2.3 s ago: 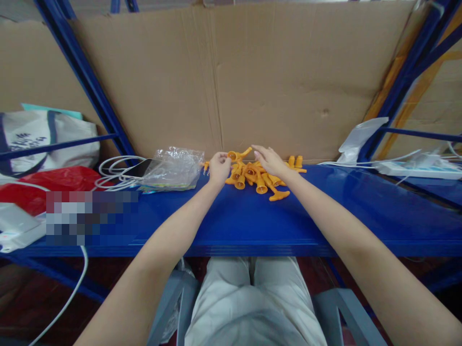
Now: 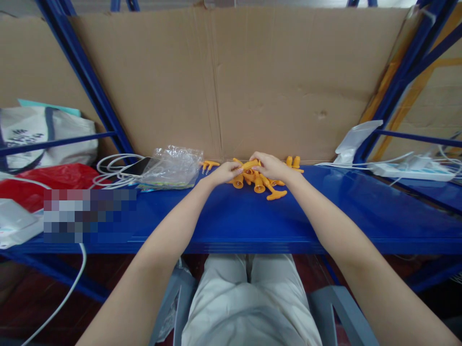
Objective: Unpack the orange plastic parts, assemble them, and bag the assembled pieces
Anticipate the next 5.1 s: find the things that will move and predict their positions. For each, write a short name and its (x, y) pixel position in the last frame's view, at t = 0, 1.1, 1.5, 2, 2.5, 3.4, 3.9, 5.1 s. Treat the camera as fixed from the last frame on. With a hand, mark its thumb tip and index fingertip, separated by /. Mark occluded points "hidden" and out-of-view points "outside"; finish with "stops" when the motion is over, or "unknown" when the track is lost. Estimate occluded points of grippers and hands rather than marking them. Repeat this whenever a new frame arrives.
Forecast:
orange T-handle corkscrew: (235, 171) (222, 175) (221, 174) (223, 173) (227, 174) (236, 175) (229, 166) (219, 162)
orange plastic corkscrew sleeve: (251, 164) (245, 163) (247, 160) (249, 158) (253, 157) (257, 157) (307, 163) (310, 164)
left hand: (243, 170)/(239, 174) (240, 168)/(237, 175) (240, 163)/(238, 172) (240, 165)/(240, 172) (243, 164)/(245, 172) (251, 168)/(248, 174) (235, 168)/(231, 171) (219, 169)/(226, 167)
right hand: (253, 167)/(249, 164) (253, 162)/(243, 160) (255, 158)/(246, 156) (257, 157)/(249, 154) (259, 158)/(252, 154) (264, 158)/(257, 154) (306, 166)/(308, 162) (303, 171)/(302, 169)

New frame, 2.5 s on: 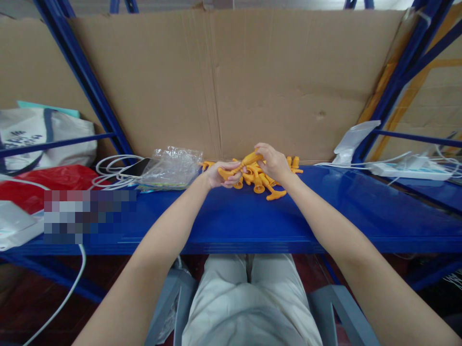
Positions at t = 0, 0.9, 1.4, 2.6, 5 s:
orange T-handle corkscrew: (227, 174) (235, 176) (228, 167) (219, 162) hidden
orange plastic corkscrew sleeve: (253, 158) (257, 157) (306, 163) (309, 164) (303, 161)
left hand: (243, 165)/(244, 172) (250, 168)/(247, 175) (235, 168)/(230, 172) (219, 169)/(225, 167) unknown
right hand: (258, 158)/(251, 154) (264, 158)/(256, 154) (306, 166)/(307, 162) (302, 171)/(301, 169) (298, 168)/(297, 169)

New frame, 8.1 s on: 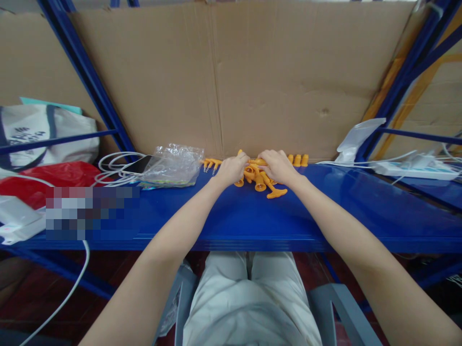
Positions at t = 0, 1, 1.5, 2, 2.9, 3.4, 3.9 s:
orange T-handle corkscrew: (241, 156) (239, 162) (233, 160) (227, 157) (214, 153) (216, 159) (214, 162)
orange plastic corkscrew sleeve: (260, 161) (278, 157) (309, 170) (298, 167) (295, 165) stops
left hand: (245, 164)/(247, 163) (240, 164)/(240, 164) (233, 162)/(235, 160) (224, 160)/(226, 158) (213, 160)/(220, 158) (215, 165)/(216, 160) (215, 169)/(219, 163)
right hand: (260, 164)/(256, 162) (279, 158)/(273, 153) (305, 168)/(306, 166) (296, 172)/(298, 168) (295, 173)/(291, 170) unknown

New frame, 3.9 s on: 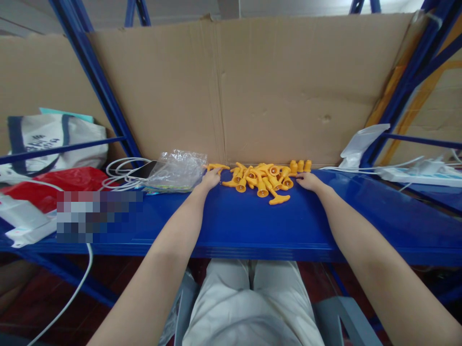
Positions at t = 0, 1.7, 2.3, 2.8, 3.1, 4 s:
left hand: (218, 174)/(222, 168) (219, 177)/(223, 177) (220, 179)/(222, 173) (219, 178)/(220, 171) (218, 172)/(220, 169) (232, 170)/(239, 166)
right hand: (296, 179)/(291, 178) (296, 179)/(290, 178) (296, 179)/(291, 179) (297, 177)/(293, 180) (291, 174)/(289, 179) (286, 174)/(284, 169)

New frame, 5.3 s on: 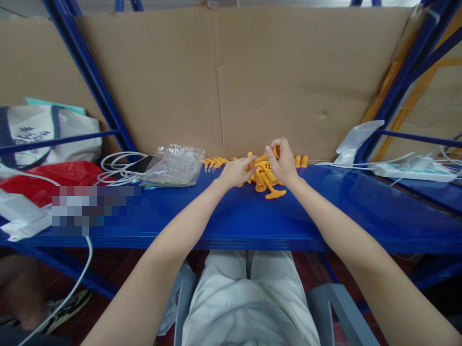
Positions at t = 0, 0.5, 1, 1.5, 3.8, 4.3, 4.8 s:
orange T-handle corkscrew: (252, 160) (239, 156) (239, 166) (240, 175) (214, 150) (209, 159) (207, 161)
orange plastic corkscrew sleeve: (270, 155) (262, 163) (259, 160) (261, 160) (291, 163) stops
left hand: (254, 166)/(255, 158) (241, 163)/(243, 157) (246, 167)/(245, 166) (250, 176)/(245, 177) (224, 157)/(220, 146) (218, 170)/(210, 152) (215, 163)/(212, 159)
right hand: (266, 147)/(265, 146) (259, 165)/(257, 164) (264, 160)/(258, 159) (269, 158)/(257, 156) (293, 172)/(291, 169) stops

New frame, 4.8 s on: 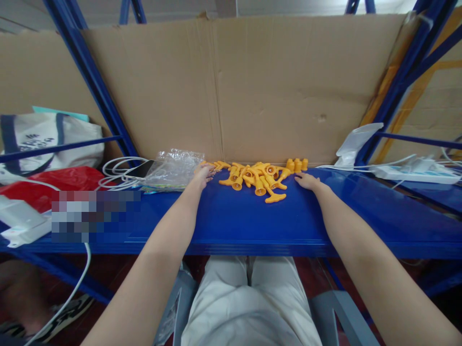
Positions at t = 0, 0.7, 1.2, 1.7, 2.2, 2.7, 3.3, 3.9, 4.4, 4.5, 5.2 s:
orange T-handle corkscrew: (207, 165) (212, 167) stops
orange corkscrew with sleeve: (282, 179) (282, 179) (282, 179) (282, 179) (282, 179) (284, 180) (286, 181) (291, 175) (286, 160) (279, 160) (256, 168)
left hand: (215, 167)/(212, 163) (222, 176)/(220, 167) (215, 178)/(216, 177) (214, 171)/(215, 171) (212, 174)/(214, 177) (216, 172)/(216, 176) (224, 174)/(225, 177) (221, 172)/(217, 169) (224, 161)/(224, 150) (235, 161)/(237, 150) (247, 167)/(248, 165)

